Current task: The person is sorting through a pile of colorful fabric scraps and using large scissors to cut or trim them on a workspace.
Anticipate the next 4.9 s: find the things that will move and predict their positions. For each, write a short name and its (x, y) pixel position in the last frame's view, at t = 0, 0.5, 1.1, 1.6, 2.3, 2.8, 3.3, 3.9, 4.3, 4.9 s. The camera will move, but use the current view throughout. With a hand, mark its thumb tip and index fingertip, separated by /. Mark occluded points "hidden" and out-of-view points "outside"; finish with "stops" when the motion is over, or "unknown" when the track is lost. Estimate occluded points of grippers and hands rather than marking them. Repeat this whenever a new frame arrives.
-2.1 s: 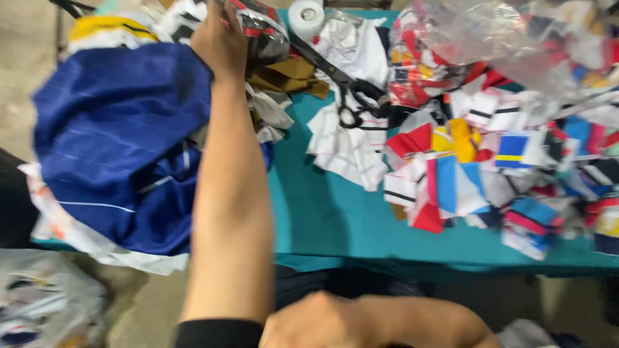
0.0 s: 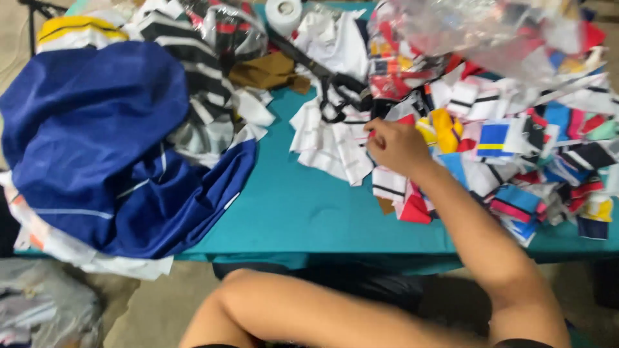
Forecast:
large black scissors: (324, 76) (320, 76) (314, 71) (321, 105) (333, 111) (366, 100) (385, 82) (352, 96) (380, 78) (395, 71)
white fabric with black and pink stripes: (331, 141) (331, 141) (331, 141) (331, 141) (327, 155) (336, 129) (339, 129) (323, 132) (328, 135) (322, 116)
left hand: outside/(519, 328) (319, 117)/(319, 115) (312, 118)/(315, 119) (309, 94)/(322, 110) (340, 129)/(335, 117) (351, 154)/(351, 137) (351, 156)/(349, 137) (312, 103)/(315, 118) (349, 140)/(342, 125) (305, 45)/(310, 40)
right hand: (374, 144)/(368, 133) (350, 108)/(344, 104) (329, 103)/(337, 81) (356, 142)/(350, 113) (334, 162)/(352, 127) (373, 155)/(397, 125) (395, 140)/(414, 108) (364, 133)/(374, 107) (371, 116)/(390, 93) (385, 109)/(405, 85)

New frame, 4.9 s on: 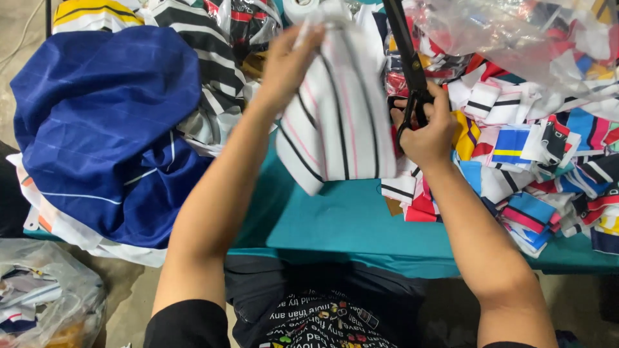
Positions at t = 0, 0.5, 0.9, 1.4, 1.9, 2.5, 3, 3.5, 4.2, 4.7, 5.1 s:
large black scissors: (413, 68) (403, 71) (404, 74) (357, 119) (352, 118) (372, 97) (355, 106) (411, 74) (421, 81) (412, 74) (407, 78)
white fabric with black and pink stripes: (334, 111) (313, 111) (323, 113) (322, 133) (322, 133) (324, 128) (329, 135) (343, 115) (338, 119) (334, 112) (341, 126)
left hand: (321, 38)/(326, 33) (345, 147)/(344, 139) (352, 128)/(359, 122) (291, 3)/(297, 8) (292, 21)/(296, 18) (315, 106)/(317, 94) (322, 120)/(321, 105) (299, 110)/(293, 100) (351, 178)/(327, 165) (334, 137)/(342, 156) (322, 141)/(305, 127)
right hand: (400, 107)/(422, 82) (390, 111)/(410, 85) (391, 114)/(411, 88) (382, 138)/(385, 117) (392, 141)/(384, 115) (383, 131)/(392, 111) (380, 133)/(383, 114) (406, 107)/(423, 92) (394, 110)/(422, 97) (389, 111)/(414, 90) (386, 112)/(409, 93)

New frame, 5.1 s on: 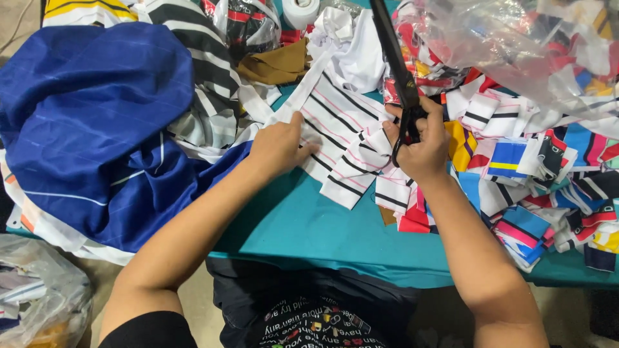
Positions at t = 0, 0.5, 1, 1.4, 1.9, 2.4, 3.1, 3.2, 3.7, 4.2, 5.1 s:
large black scissors: (406, 85) (422, 88) (412, 83) (415, 85) (377, 96) (408, 86) (419, 79) (415, 84) (418, 87) (391, 93) (415, 82)
white fabric with black and pink stripes: (339, 130) (341, 121) (341, 106) (337, 107) (326, 106) (333, 111) (338, 122) (336, 122) (331, 115) (333, 127) (324, 111)
left hand: (318, 145)/(302, 130) (337, 156)/(340, 132) (342, 152)/(339, 139) (328, 133)/(331, 127) (331, 119)/(334, 125) (355, 163)/(350, 147) (344, 142)/(339, 152) (345, 146)/(342, 138) (329, 116)/(329, 136) (329, 137)/(336, 118) (346, 161)/(347, 149)
right hand: (384, 119)/(408, 100) (390, 121)/(420, 101) (392, 118)/(418, 100) (389, 125)/(413, 105) (365, 136)/(388, 114) (383, 125)/(405, 104) (395, 118)/(420, 98) (393, 119)/(418, 99) (386, 127)/(403, 107) (373, 135)/(392, 110) (386, 122)/(413, 101)

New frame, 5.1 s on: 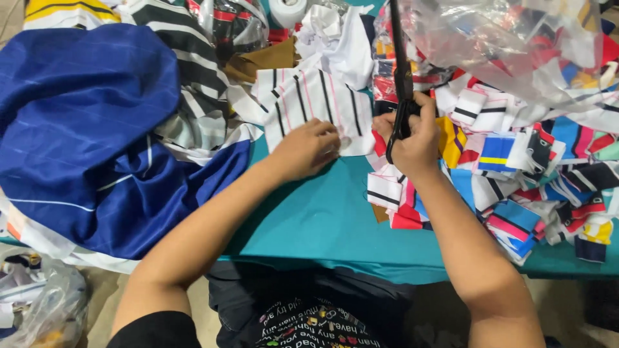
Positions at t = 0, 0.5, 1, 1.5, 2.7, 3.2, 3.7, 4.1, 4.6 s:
large black scissors: (403, 77) (355, 93) (379, 87) (355, 94) (365, 86) (359, 86) (328, 66) (362, 82) (370, 88)
white fabric with black and pink stripes: (314, 108) (316, 120) (319, 120) (318, 117) (315, 112) (319, 111) (297, 104) (312, 110) (309, 108)
left hand: (337, 159)/(338, 147) (283, 95)/(284, 94) (290, 106)/(280, 110) (307, 113)/(300, 83) (312, 128)/(322, 119) (303, 127)/(316, 125) (309, 129)/(317, 120) (305, 130)/(317, 124) (323, 142)/(326, 120)
right hand: (375, 118)/(402, 96) (357, 133)/(373, 105) (361, 127)/(385, 100) (354, 135)/(367, 103) (363, 128)/(381, 96) (363, 130)/(377, 93) (311, 121)/(335, 83) (349, 125)/(371, 94) (352, 129)/(376, 98)

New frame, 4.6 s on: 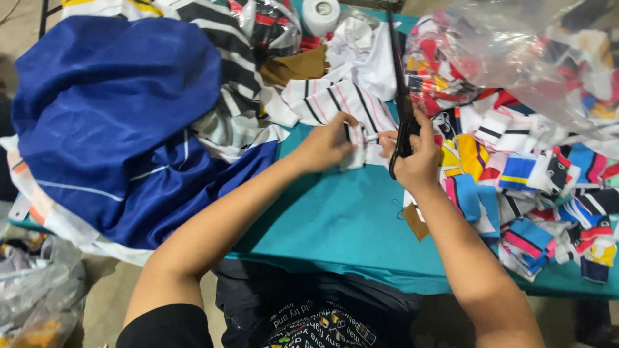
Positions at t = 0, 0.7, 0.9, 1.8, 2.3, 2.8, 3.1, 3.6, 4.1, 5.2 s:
large black scissors: (403, 100) (360, 110) (363, 111) (384, 99) (384, 99) (390, 97) (392, 97) (384, 98) (384, 97) (388, 95)
white fabric with black and pink stripes: (340, 114) (331, 122) (334, 122) (344, 108) (348, 120) (343, 112) (343, 114) (343, 113) (346, 115) (338, 112)
left hand: (351, 148)/(355, 127) (211, 168)/(210, 154) (279, 165)/(279, 150) (359, 137)/(344, 131) (355, 84)/(357, 84) unknown
right hand: (382, 138)/(408, 110) (365, 147)/(374, 116) (365, 148)/(374, 115) (376, 140)/(395, 107) (376, 141)/(396, 107) (378, 138)/(399, 105) (381, 137)/(402, 106) (377, 140)/(395, 109) (378, 140)/(397, 107) (380, 136)/(400, 105)

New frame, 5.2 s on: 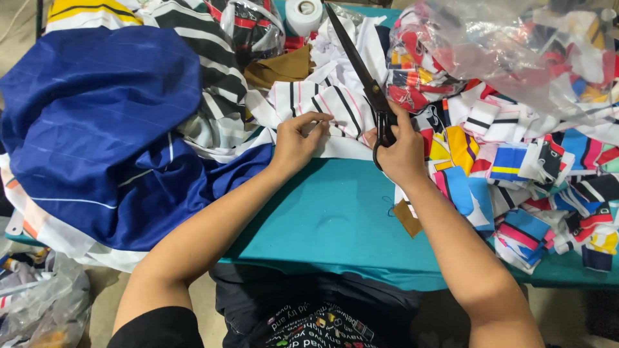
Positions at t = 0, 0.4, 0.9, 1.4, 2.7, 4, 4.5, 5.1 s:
large black scissors: (373, 92) (375, 92) (379, 90) (380, 87) (373, 180) (346, 196) (343, 195) (339, 187)
left hand: (324, 127)/(332, 118) (340, 139)/(353, 136) (328, 131)/(343, 128) (328, 123)/(341, 110) (330, 123)/(335, 99) (326, 125)/(329, 89) (327, 135)/(332, 91) (330, 143)/(333, 91)
right hand: (368, 134)/(387, 102) (374, 134)/(391, 103) (375, 133)/(395, 101) (361, 140)/(375, 112) (414, 227)/(361, 194) (383, 245)/(338, 218) (363, 246)/(332, 219) (342, 230)/(329, 213)

